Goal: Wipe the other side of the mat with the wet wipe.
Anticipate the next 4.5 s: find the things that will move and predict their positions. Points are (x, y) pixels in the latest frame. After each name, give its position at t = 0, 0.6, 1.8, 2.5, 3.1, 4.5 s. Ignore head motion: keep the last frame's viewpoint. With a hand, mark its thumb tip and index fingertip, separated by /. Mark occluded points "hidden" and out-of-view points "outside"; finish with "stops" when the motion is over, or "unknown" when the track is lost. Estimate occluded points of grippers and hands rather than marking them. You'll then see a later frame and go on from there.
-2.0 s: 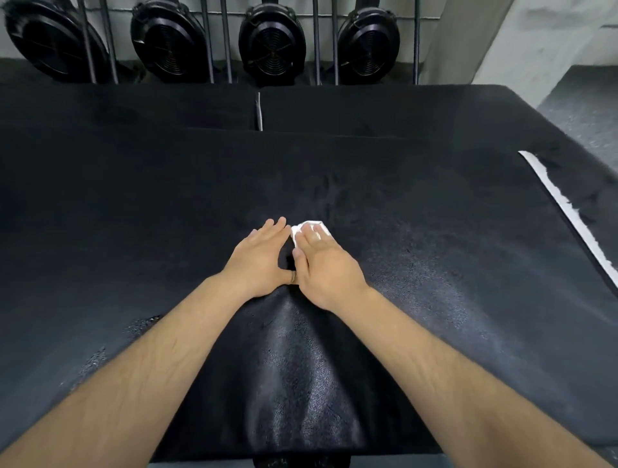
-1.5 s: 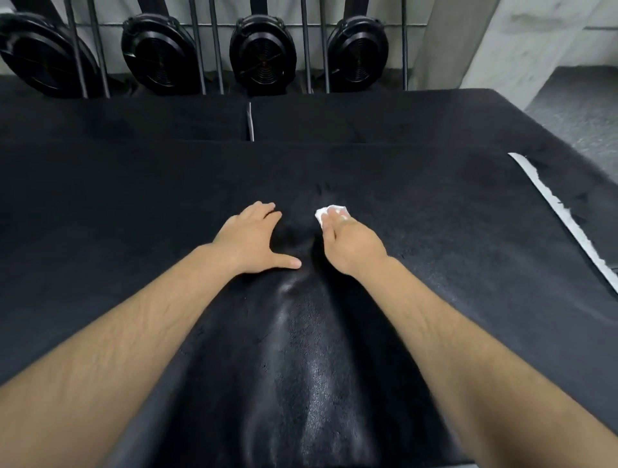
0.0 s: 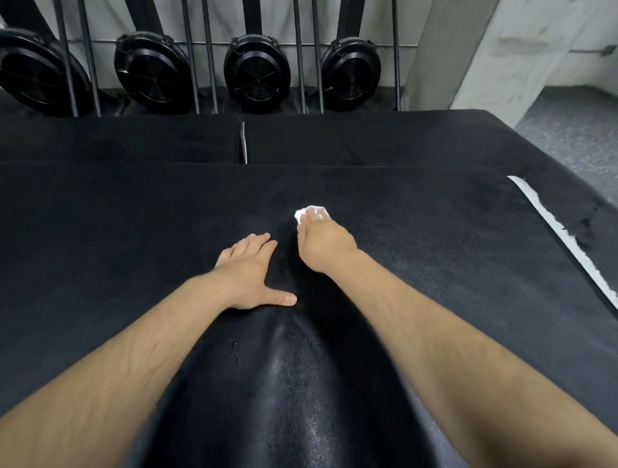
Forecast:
white wet wipe: (312, 213) (311, 226) (307, 200) (294, 193) (321, 161) (260, 172)
left hand: (298, 298)/(274, 237) (297, 298)/(288, 226) (280, 274)/(273, 204) (280, 275)/(273, 204) (282, 275)/(275, 204) (282, 273)/(267, 194)
right hand: (305, 224)/(303, 207) (303, 238)/(304, 227) (295, 209)/(298, 198) (288, 205)/(284, 196) (323, 170)/(320, 167) (258, 175)/(255, 185)

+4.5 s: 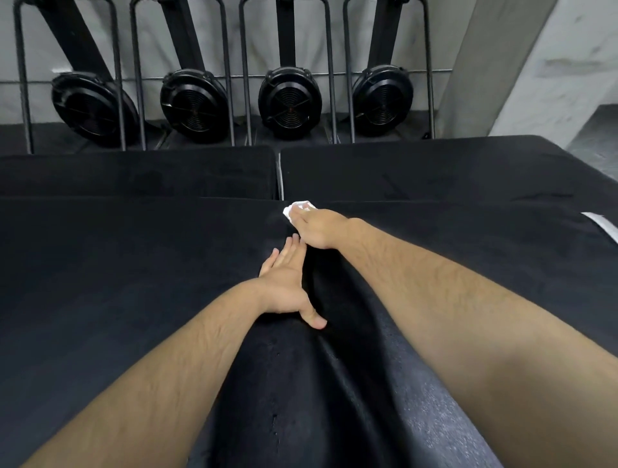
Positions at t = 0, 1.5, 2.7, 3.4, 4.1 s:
white wet wipe: (299, 209) (302, 250) (292, 253) (306, 277) (307, 303)
left hand: (324, 328)/(308, 235) (313, 323)/(287, 245) (313, 332)/(288, 262) (291, 359)/(271, 292) (285, 356)/(271, 295)
right hand: (297, 213)/(293, 222) (295, 261)/(289, 258) (281, 262)/(280, 260) (300, 291)/(295, 289) (289, 324)/(287, 302)

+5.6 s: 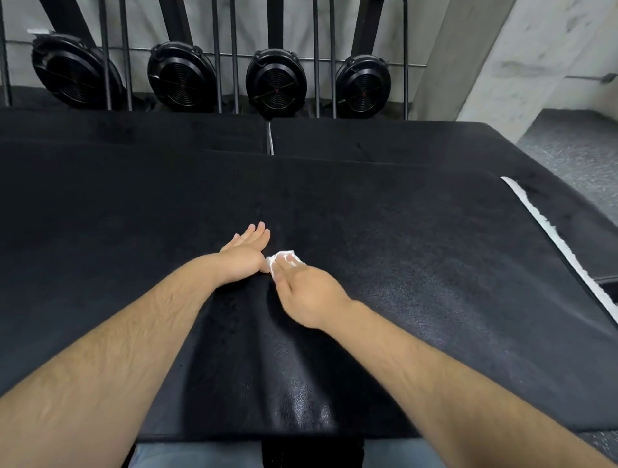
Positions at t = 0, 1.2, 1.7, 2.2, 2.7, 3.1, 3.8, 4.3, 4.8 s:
white wet wipe: (284, 260) (285, 267) (301, 255) (310, 275) (301, 275) (285, 280) (281, 284) (287, 306) (290, 314)
left hand: (264, 264)/(267, 229) (265, 268)/(270, 241) (266, 269)/(271, 241) (263, 269)/(268, 241) (263, 267)/(268, 240) (264, 276)/(264, 251) (250, 284)/(258, 257) (261, 323)/(264, 284) (260, 322)/(263, 283)
right hand: (278, 275)/(268, 267) (289, 278)/(285, 273) (300, 268)/(292, 263) (309, 285)/(300, 286) (300, 285)/(292, 290) (282, 296)/(274, 274) (275, 300)/(266, 285) (285, 320)/(272, 315) (289, 330)/(275, 320)

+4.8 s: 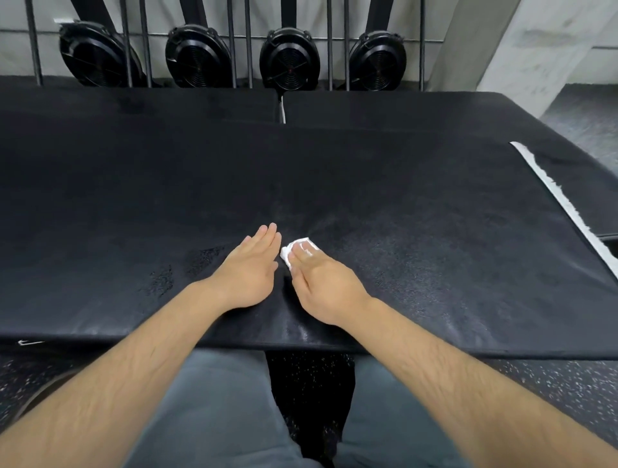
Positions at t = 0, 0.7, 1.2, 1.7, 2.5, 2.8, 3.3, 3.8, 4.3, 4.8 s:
white wet wipe: (298, 250) (297, 247) (297, 258) (290, 258) (285, 267) (297, 276) (276, 268) (273, 294) (256, 299) (255, 319)
left hand: (273, 260)/(275, 228) (273, 259)/(275, 228) (271, 259)/(275, 228) (266, 259)/(277, 228) (268, 251)/(277, 231) (260, 277)/(266, 246) (258, 285)/(265, 251) (264, 315)/(256, 262) (264, 356)/(256, 268) (262, 353)/(254, 272)
right hand: (297, 262)/(286, 256) (296, 253)/(283, 255) (293, 265)/(284, 272) (287, 264)/(283, 276) (282, 272)/(275, 281) (296, 280)/(287, 289) (269, 284)/(268, 288) (274, 299)/(269, 310) (249, 318)/(238, 311) (257, 325)/(249, 328)

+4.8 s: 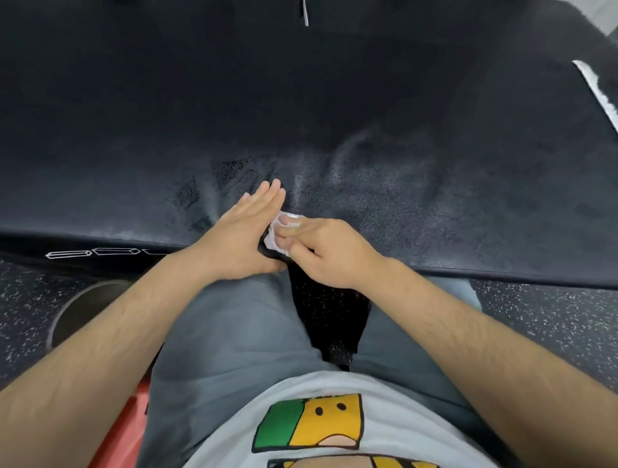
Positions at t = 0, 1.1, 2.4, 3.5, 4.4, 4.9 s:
white wet wipe: (283, 232) (288, 237) (386, 208) (304, 205) (294, 162) (303, 160)
left hand: (289, 265)/(282, 185) (285, 258)/(296, 199) (345, 230)/(370, 177) (282, 244)/(283, 188) (294, 236)/(273, 172) (290, 240)/(270, 162)
right hand: (287, 236)/(277, 241) (305, 248)/(271, 233) (418, 210)/(375, 206) (299, 227)/(286, 214) (287, 182)/(279, 175) (300, 181)/(287, 168)

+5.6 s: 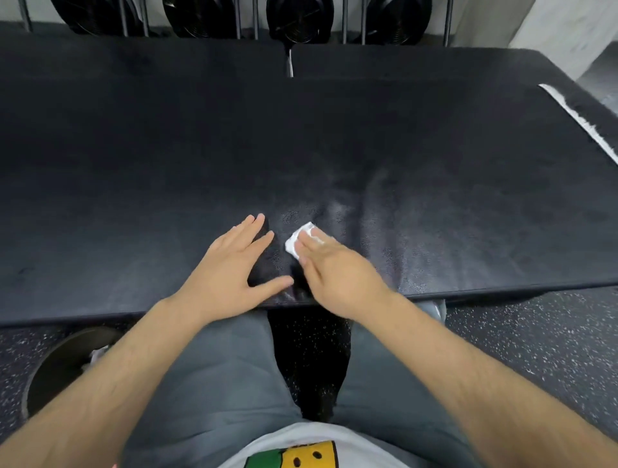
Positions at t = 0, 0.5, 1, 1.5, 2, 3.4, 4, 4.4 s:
white wet wipe: (302, 239) (317, 206) (286, 213) (309, 179) (293, 180) (302, 160) (294, 140) (286, 128)
left hand: (289, 279)/(272, 228) (282, 218)/(270, 190) (253, 200)/(265, 185) (255, 191)/(265, 185) (262, 197)/(262, 172) (272, 188)/(268, 140) (292, 190)/(279, 141) (279, 173)/(261, 127)
right hand: (306, 256)/(294, 248) (313, 220)/(303, 209) (286, 228)/(279, 219) (308, 190)/(301, 185) (290, 195)/(281, 188) (297, 171)/(290, 163) (291, 148)/(283, 140) (284, 137)/(275, 132)

